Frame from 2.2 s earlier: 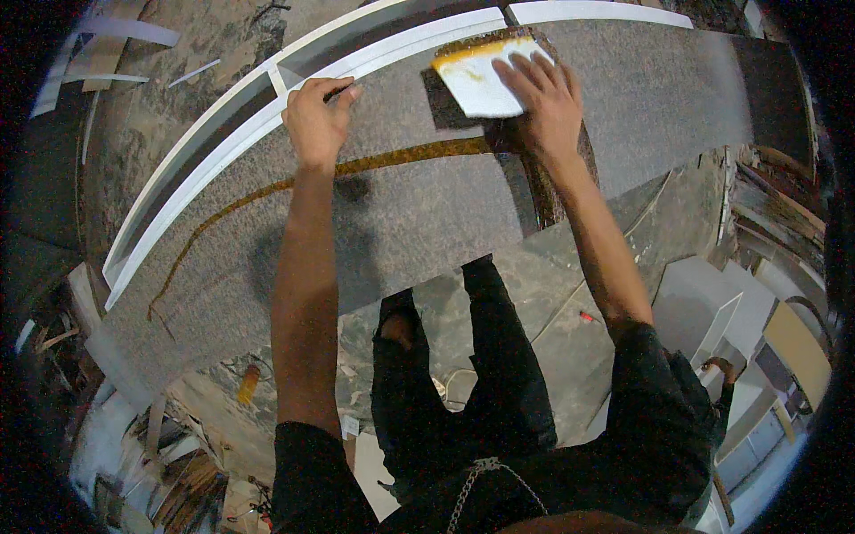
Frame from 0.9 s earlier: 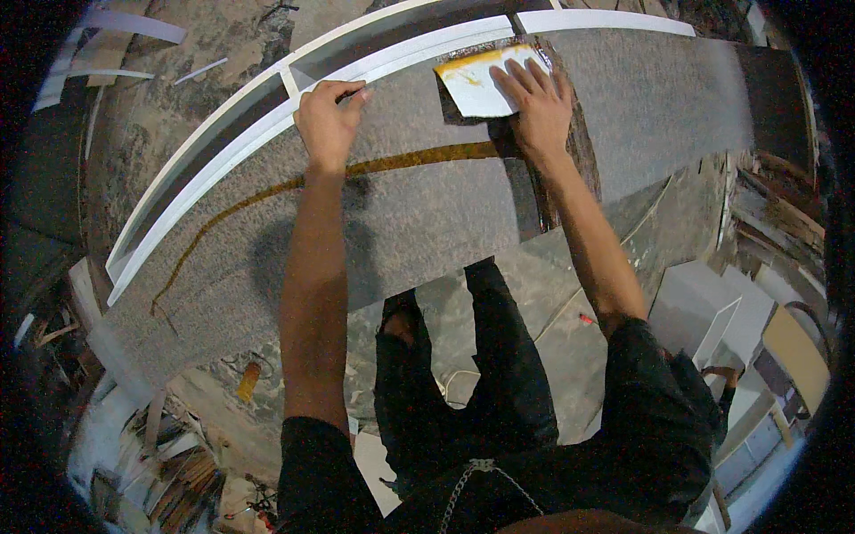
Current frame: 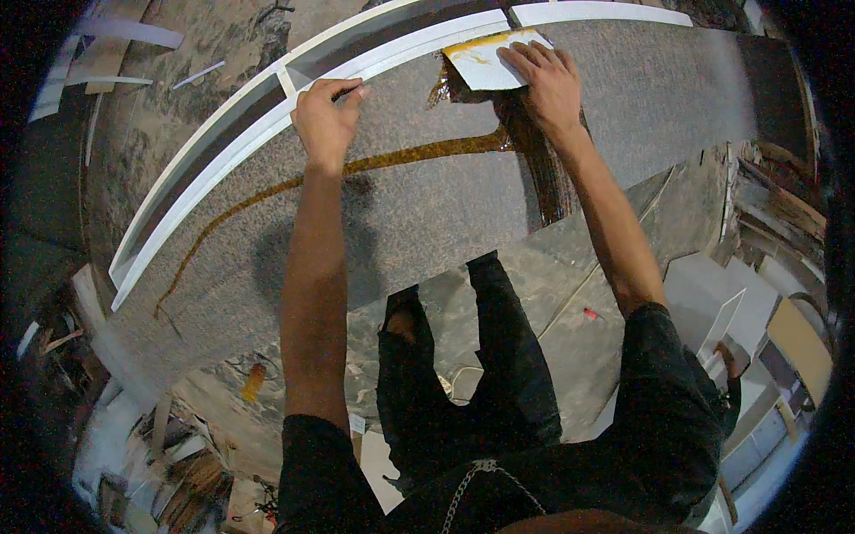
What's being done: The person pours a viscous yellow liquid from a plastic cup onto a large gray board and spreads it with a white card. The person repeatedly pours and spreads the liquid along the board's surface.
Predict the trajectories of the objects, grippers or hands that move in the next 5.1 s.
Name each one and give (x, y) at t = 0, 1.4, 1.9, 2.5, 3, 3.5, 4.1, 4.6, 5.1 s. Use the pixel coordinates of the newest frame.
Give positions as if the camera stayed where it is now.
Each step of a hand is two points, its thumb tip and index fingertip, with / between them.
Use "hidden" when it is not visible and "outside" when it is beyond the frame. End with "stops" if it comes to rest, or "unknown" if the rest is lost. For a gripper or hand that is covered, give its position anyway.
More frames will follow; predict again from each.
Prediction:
white spreader card with yellow-stained edge: (497, 61) (456, 97) (446, 90) (453, 71) (483, 138) (534, 295) (410, 111) (413, 96) (412, 99)
left hand: (366, 91)/(354, 82) (321, 115)/(311, 106) (321, 115)/(313, 108) (322, 116)/(312, 109) (321, 116)/(309, 107) (316, 111)/(305, 103) (293, 133)/(284, 126) (299, 127)/(290, 122) (298, 128)/(288, 122)
right hand: (523, 70)/(504, 51) (485, 109)/(464, 83) (473, 105)/(450, 80) (482, 82)/(459, 60) (515, 150)/(494, 129) (547, 309)/(539, 285) (440, 120)/(413, 94) (444, 110)/(418, 83) (444, 108)/(416, 85)

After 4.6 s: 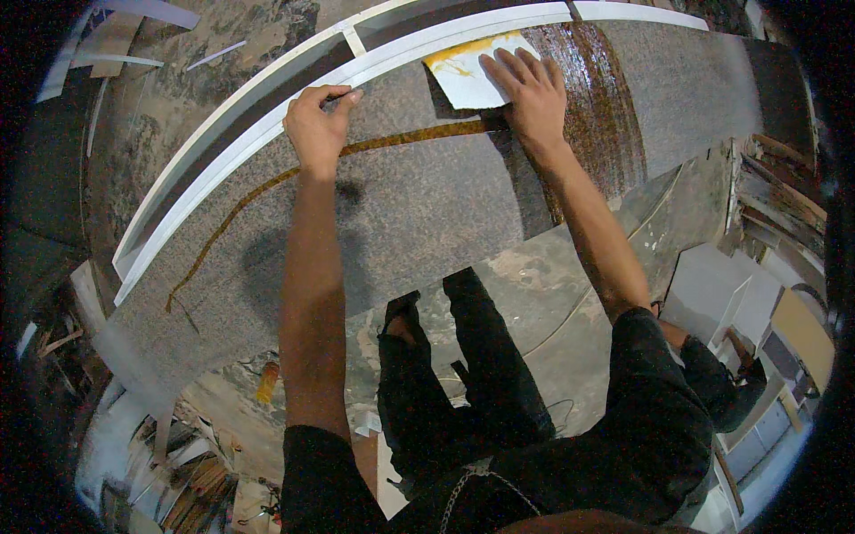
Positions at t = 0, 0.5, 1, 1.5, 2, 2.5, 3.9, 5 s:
white spreader card with yellow-stained edge: (480, 71) (479, 74) (474, 75) (469, 71) (473, 88) (482, 114) (504, 193) (445, 108)
left hand: (355, 94)/(344, 89) (354, 95)/(341, 89) (355, 96)/(345, 91) (358, 96)/(345, 92) (358, 98)/(346, 93) (355, 98)/(343, 93) (322, 110)/(312, 101) (304, 129)/(294, 124)
right hand: (508, 87)/(486, 59) (511, 85)/(485, 60) (503, 88)/(478, 62) (497, 84)/(474, 59) (498, 100)/(476, 77) (513, 130)/(487, 102) (530, 208)/(513, 177) (480, 117)/(450, 90)

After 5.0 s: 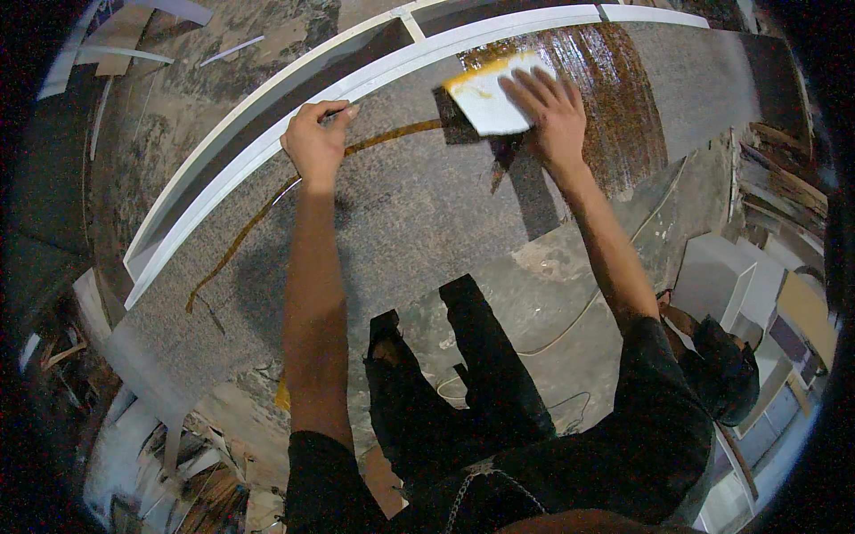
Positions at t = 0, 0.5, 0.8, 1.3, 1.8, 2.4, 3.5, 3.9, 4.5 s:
white spreader card with yellow-stained edge: (498, 93) (507, 82) (550, 171) (560, 243) (470, 95) (470, 133) (468, 104) (478, 91) (540, 275)
left hand: (353, 110)/(341, 104) (354, 110)/(341, 104) (352, 105)/(337, 97) (340, 111)/(329, 102) (330, 128)/(318, 122) (332, 126)/(319, 119) (332, 126)/(319, 119) (332, 126)/(319, 119) (328, 116)/(315, 108)
right hand: (531, 103)/(504, 77) (537, 94)/(515, 73) (571, 184)/(555, 159) (571, 255)/(565, 229) (500, 107)/(473, 79) (497, 137)/(471, 112) (494, 107)/(472, 85) (507, 98)/(485, 79) (557, 288)/(546, 266)

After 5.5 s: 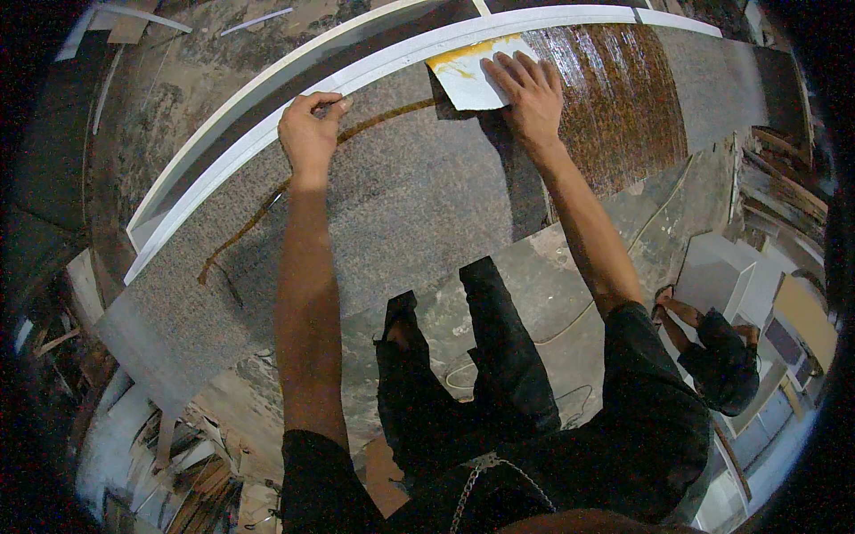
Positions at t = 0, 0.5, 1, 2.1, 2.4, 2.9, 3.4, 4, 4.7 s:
white spreader card with yellow-stained edge: (481, 73) (478, 77) (469, 76) (542, 217) (551, 280) (463, 101) (452, 109) (454, 83) (443, 90)
left hand: (348, 102)/(336, 97) (346, 101)/(335, 96) (348, 101)/(336, 95) (339, 94)/(326, 88) (343, 93)/(330, 87) (319, 127)/(312, 113) (328, 127)/(318, 113) stops
right hand: (505, 86)/(486, 61) (502, 87)/(481, 63) (494, 92)/(472, 67) (557, 234)/(549, 208) (561, 294)/(555, 271) (498, 115)/(470, 85) (482, 123)/(456, 95) (491, 98)/(461, 71) (473, 102)/(447, 79)

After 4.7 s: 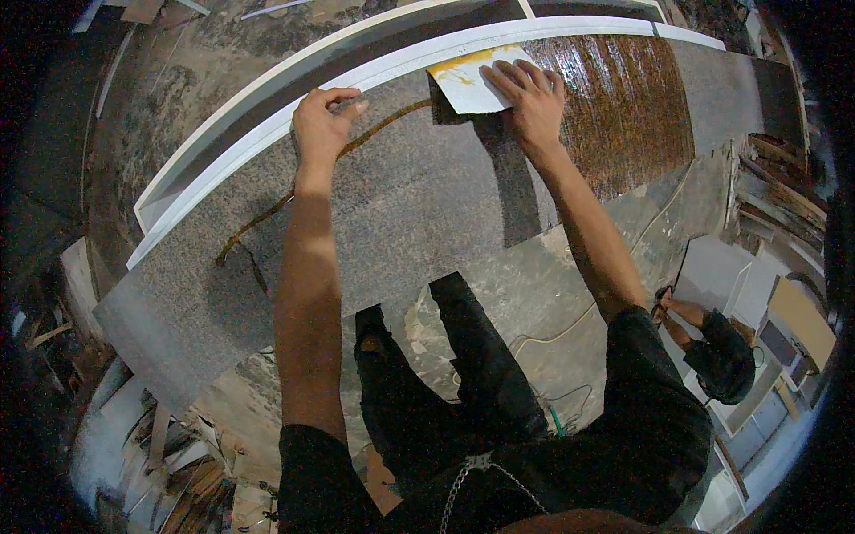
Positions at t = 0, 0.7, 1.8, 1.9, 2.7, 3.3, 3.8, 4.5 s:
white spreader card with yellow-stained edge: (480, 79) (504, 82) (550, 271) (553, 270) (448, 90) (449, 90) (438, 93) (455, 92)
left hand: (364, 106)/(354, 92) (362, 107)/(353, 92) (354, 95)/(343, 81) (348, 98)/(336, 83) (325, 120)/(315, 112) stops
right hand: (507, 92)/(485, 69) (527, 94)/(508, 73) (573, 277)/(560, 255) (569, 285)/(559, 263) (478, 102)/(454, 76) (479, 102)/(456, 77) (464, 102)/(444, 81) (488, 99)/(461, 76)

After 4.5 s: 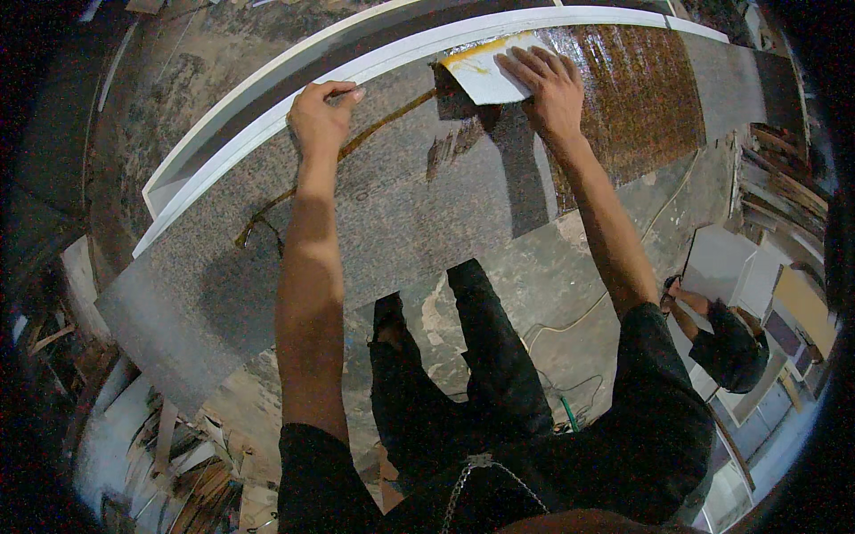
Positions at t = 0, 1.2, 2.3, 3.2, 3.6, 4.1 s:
white spreader card with yellow-stained edge: (493, 69) (518, 198) (441, 93) (446, 162) (459, 88) (461, 115)
left hand: (360, 93)/(349, 86) (334, 106)/(320, 95) (333, 110)/(322, 102) (337, 111)/(322, 102) (337, 112)/(324, 103) (330, 109)/(315, 101)
right hand: (525, 78)/(499, 54) (542, 212)/(528, 181) (470, 102)/(444, 77) (470, 174)/(442, 150) (494, 101)/(464, 75) (494, 127)/(468, 105)

